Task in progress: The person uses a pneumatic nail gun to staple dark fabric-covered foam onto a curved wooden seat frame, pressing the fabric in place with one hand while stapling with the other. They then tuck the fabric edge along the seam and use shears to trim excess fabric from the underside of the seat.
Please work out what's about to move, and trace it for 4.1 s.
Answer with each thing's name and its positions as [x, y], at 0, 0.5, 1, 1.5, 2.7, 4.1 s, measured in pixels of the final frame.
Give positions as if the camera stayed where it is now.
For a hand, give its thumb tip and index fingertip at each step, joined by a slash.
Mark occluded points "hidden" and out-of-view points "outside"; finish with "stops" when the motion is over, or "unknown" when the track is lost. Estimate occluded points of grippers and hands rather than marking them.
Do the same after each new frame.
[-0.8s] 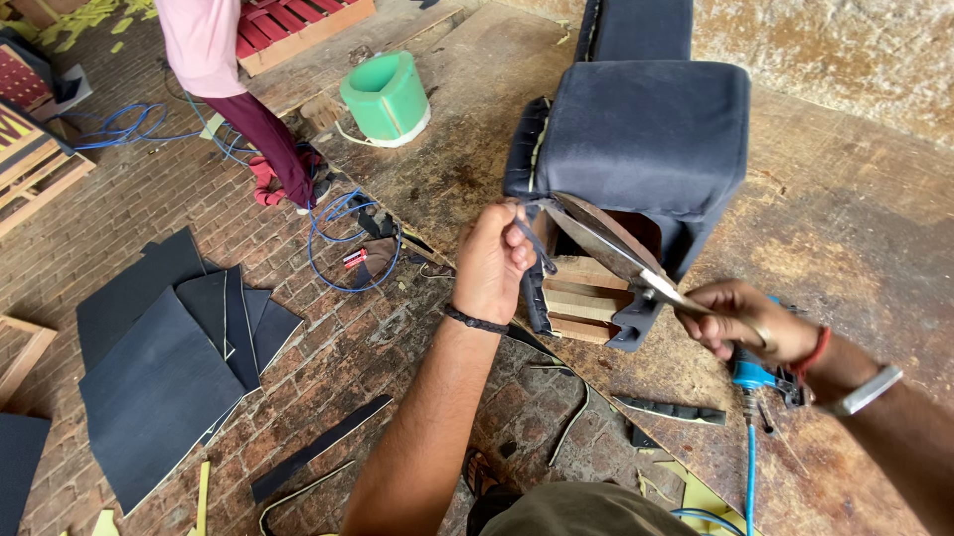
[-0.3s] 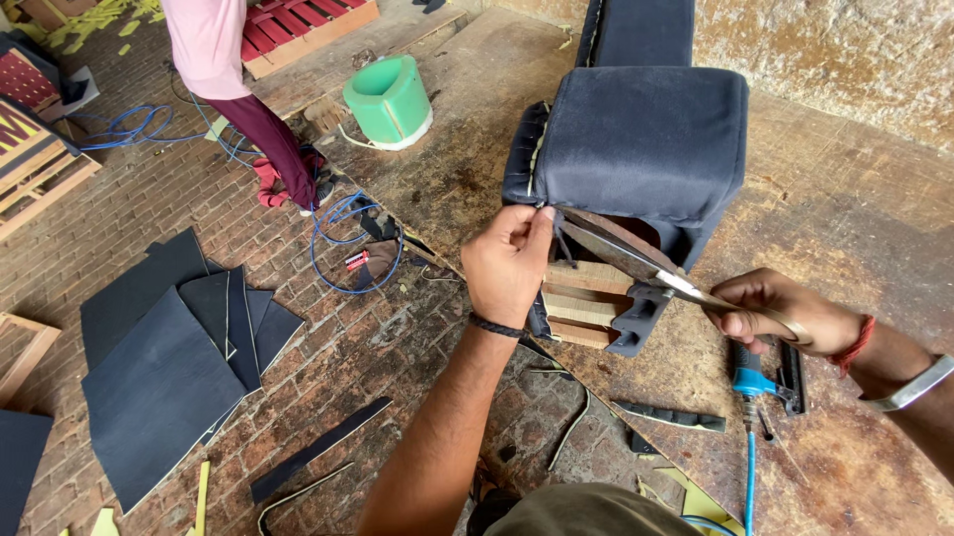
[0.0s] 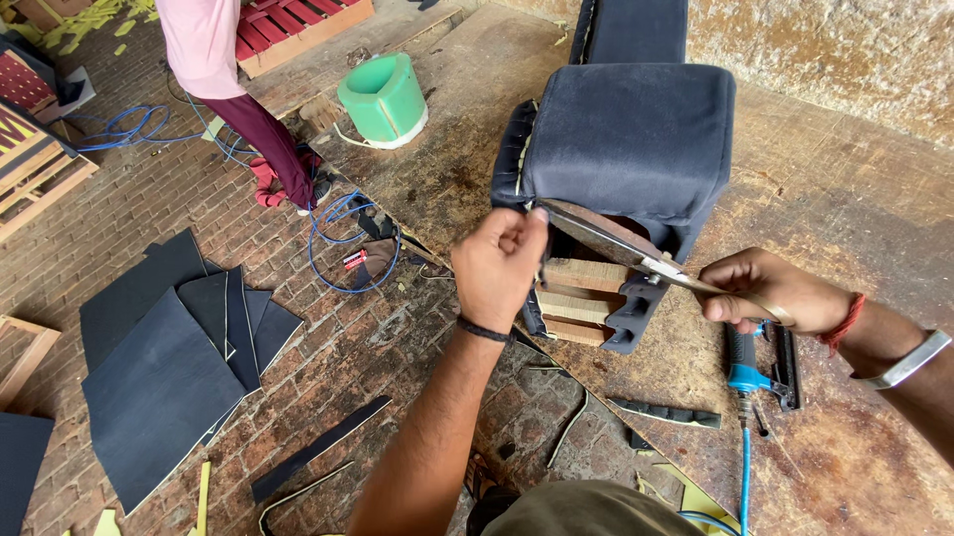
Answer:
large metal shears: [662, 270] [686, 270] [678, 265] [678, 261] [701, 301] [796, 438]
small dark fabric scrap: [538, 261] [529, 223] [532, 225] [541, 286] hidden hidden
left hand: [539, 213]/[534, 230] [526, 230]/[528, 236] [533, 237]/[531, 248] [539, 235]/[538, 251] [516, 278]/[519, 281] [622, 326]/[630, 258]
right hand: [708, 311]/[717, 321] [732, 335]/[718, 318] [727, 324]/[725, 312] [727, 312]/[733, 304] [731, 360]/[738, 356] outside

